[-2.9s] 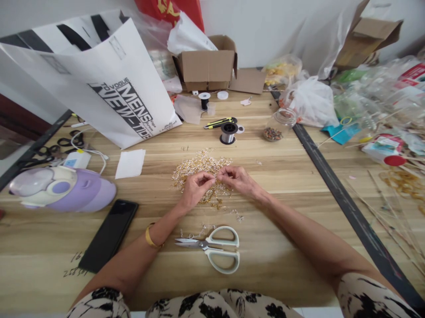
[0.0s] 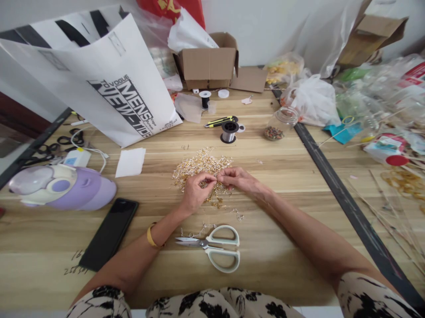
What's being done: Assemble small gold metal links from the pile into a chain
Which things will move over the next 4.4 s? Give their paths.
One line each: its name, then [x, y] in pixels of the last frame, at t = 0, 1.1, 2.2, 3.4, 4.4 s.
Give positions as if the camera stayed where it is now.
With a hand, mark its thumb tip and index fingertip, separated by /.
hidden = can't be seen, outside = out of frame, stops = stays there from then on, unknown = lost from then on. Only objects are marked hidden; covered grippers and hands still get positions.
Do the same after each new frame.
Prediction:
right hand: [218, 180]/[219, 183] [219, 181]/[219, 184] [219, 178]/[220, 181] [225, 171]/[229, 178] [227, 167]/[229, 172]

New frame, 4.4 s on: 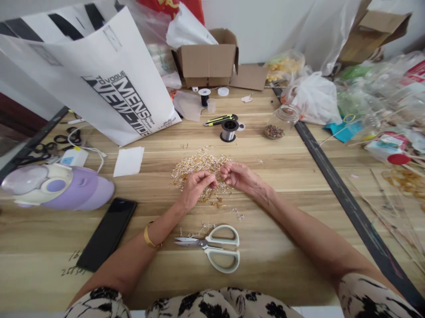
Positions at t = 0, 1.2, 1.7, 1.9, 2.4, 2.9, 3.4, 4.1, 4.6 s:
left hand: [216, 177]/[216, 184] [216, 176]/[217, 182] [218, 178]/[216, 184] [216, 178]/[214, 185] [213, 174]/[211, 179] [217, 178]/[216, 181] [213, 178]/[214, 177] [226, 194]/[221, 188] [225, 191]/[221, 186]
right hand: [226, 166]/[229, 171] [226, 168]/[228, 176] [218, 180]/[222, 184] [215, 195]/[219, 190] [219, 194]/[214, 195] [220, 185]/[221, 189] [217, 192]/[216, 195] [216, 185]/[216, 187] [220, 182]/[222, 185]

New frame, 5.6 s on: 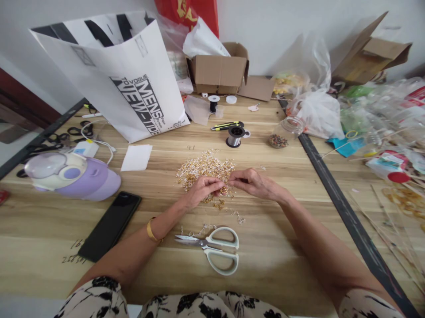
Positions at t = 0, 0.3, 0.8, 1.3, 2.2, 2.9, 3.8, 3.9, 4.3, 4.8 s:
white-handled scissors: [210, 246] [210, 246] [210, 246] [210, 246] [210, 247] [264, 247] [240, 212] [239, 210] stops
left hand: [226, 186]/[226, 191] [229, 191]/[225, 191] [229, 193]/[226, 196] [227, 196]/[224, 196] [222, 191]/[220, 192] [222, 189]/[220, 191] stops
right hand: [230, 184]/[233, 189] [229, 185]/[235, 190] [229, 188]/[234, 194] [229, 186]/[229, 190] [223, 257]/[204, 241] [271, 287]/[246, 237] [237, 224]/[234, 205] [237, 221]/[233, 203] [238, 218]/[234, 202] [240, 218]/[234, 202]

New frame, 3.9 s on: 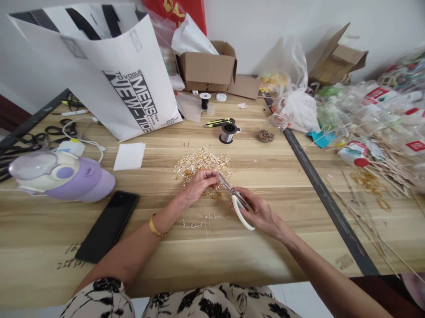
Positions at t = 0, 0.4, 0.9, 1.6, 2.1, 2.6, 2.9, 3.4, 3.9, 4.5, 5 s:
white-handled scissors: [236, 200] [237, 198] [238, 198] [239, 233] stops
left hand: [221, 181]/[222, 181] [221, 181]/[222, 182] [223, 181]/[222, 183] [219, 176]/[221, 172] [221, 180]/[222, 172] [220, 179]/[222, 171] [223, 183]/[224, 173] [225, 184]/[226, 177] [226, 185]/[226, 186] [223, 181]/[224, 184] [222, 181]/[223, 183]
right hand: [236, 209]/[231, 193] [237, 206]/[232, 192] [239, 205]/[232, 192] [245, 239]/[236, 236] [235, 203]/[231, 196] [224, 178]/[224, 180] [226, 177]/[227, 181] [228, 178]/[227, 179] [228, 180]/[227, 181] [227, 180]/[221, 180] [226, 184]/[219, 180]

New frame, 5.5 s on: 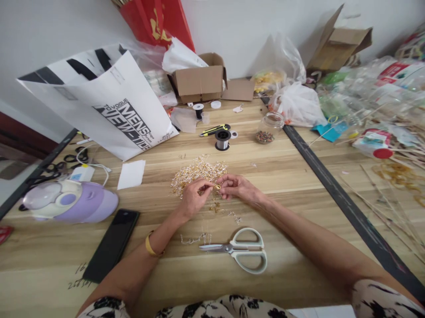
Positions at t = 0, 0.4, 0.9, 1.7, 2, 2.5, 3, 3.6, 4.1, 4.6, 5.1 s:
right hand: [220, 192]/[217, 184] [221, 188]/[221, 187] [220, 190]/[218, 190] [221, 187]/[220, 186] [222, 185]/[221, 183] [224, 182]/[223, 180] [223, 184]/[222, 182] [223, 184]/[222, 182] [223, 183]/[221, 182] [219, 191]/[216, 189] [220, 185]/[221, 188]

